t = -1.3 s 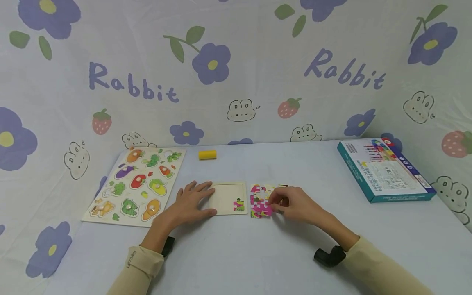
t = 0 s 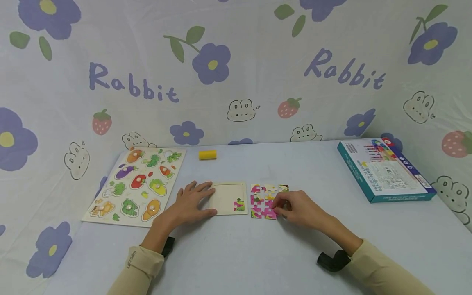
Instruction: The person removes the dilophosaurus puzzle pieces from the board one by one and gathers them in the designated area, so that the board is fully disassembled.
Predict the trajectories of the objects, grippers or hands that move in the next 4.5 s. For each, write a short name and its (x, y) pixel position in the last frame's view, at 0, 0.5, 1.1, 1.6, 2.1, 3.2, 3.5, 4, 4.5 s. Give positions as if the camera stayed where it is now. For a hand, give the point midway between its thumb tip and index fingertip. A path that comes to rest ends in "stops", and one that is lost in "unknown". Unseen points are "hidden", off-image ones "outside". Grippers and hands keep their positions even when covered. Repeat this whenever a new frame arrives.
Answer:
right hand: (275, 205) (275, 205) (275, 205) (275, 206) (274, 211) (256, 201) (245, 199) stops

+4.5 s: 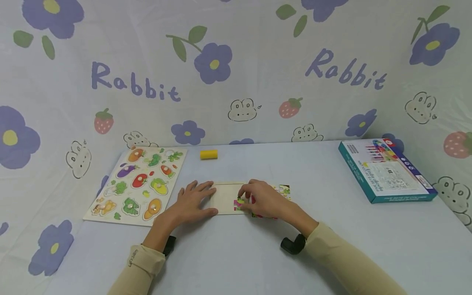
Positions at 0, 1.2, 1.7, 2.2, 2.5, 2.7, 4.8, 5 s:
green and pink jigsaw corner piece: (239, 204) (249, 202) (274, 202) (287, 210) stops
right hand: (243, 198) (254, 193) (275, 196) (289, 202) (290, 203) (289, 203) (287, 207) (288, 209)

